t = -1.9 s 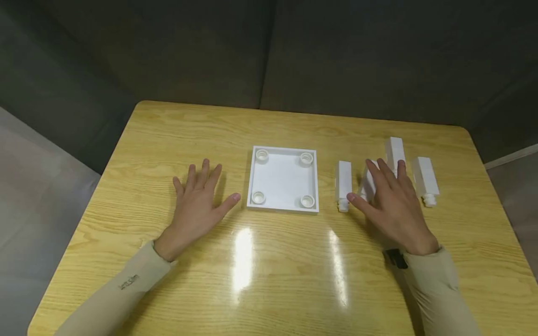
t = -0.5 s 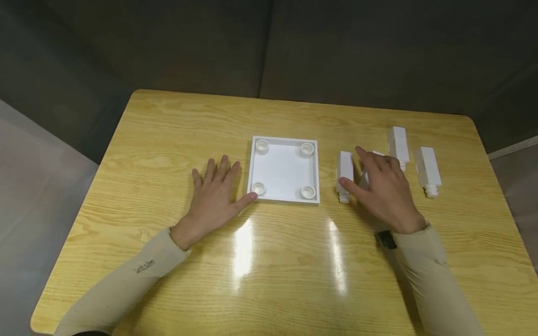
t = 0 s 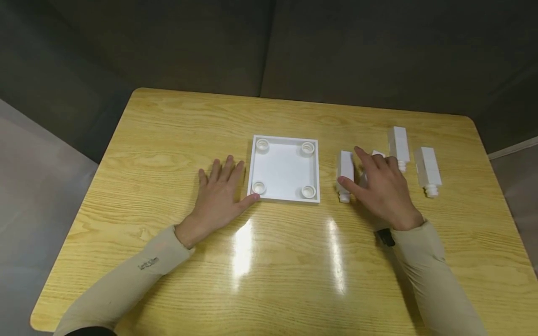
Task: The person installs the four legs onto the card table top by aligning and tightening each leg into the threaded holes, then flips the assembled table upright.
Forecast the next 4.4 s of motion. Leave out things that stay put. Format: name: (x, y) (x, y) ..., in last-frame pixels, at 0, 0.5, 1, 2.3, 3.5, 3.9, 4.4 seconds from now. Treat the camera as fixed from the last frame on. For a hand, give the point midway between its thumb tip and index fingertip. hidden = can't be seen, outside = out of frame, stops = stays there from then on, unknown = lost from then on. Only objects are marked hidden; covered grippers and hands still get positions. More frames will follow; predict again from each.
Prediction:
white table leg: (346, 174) (346, 174) (346, 174) (345, 173) (337, 157) (330, 147) (312, 134)
right hand: (355, 165) (353, 165) (351, 165) (347, 163) (347, 148) (342, 141) (325, 130)

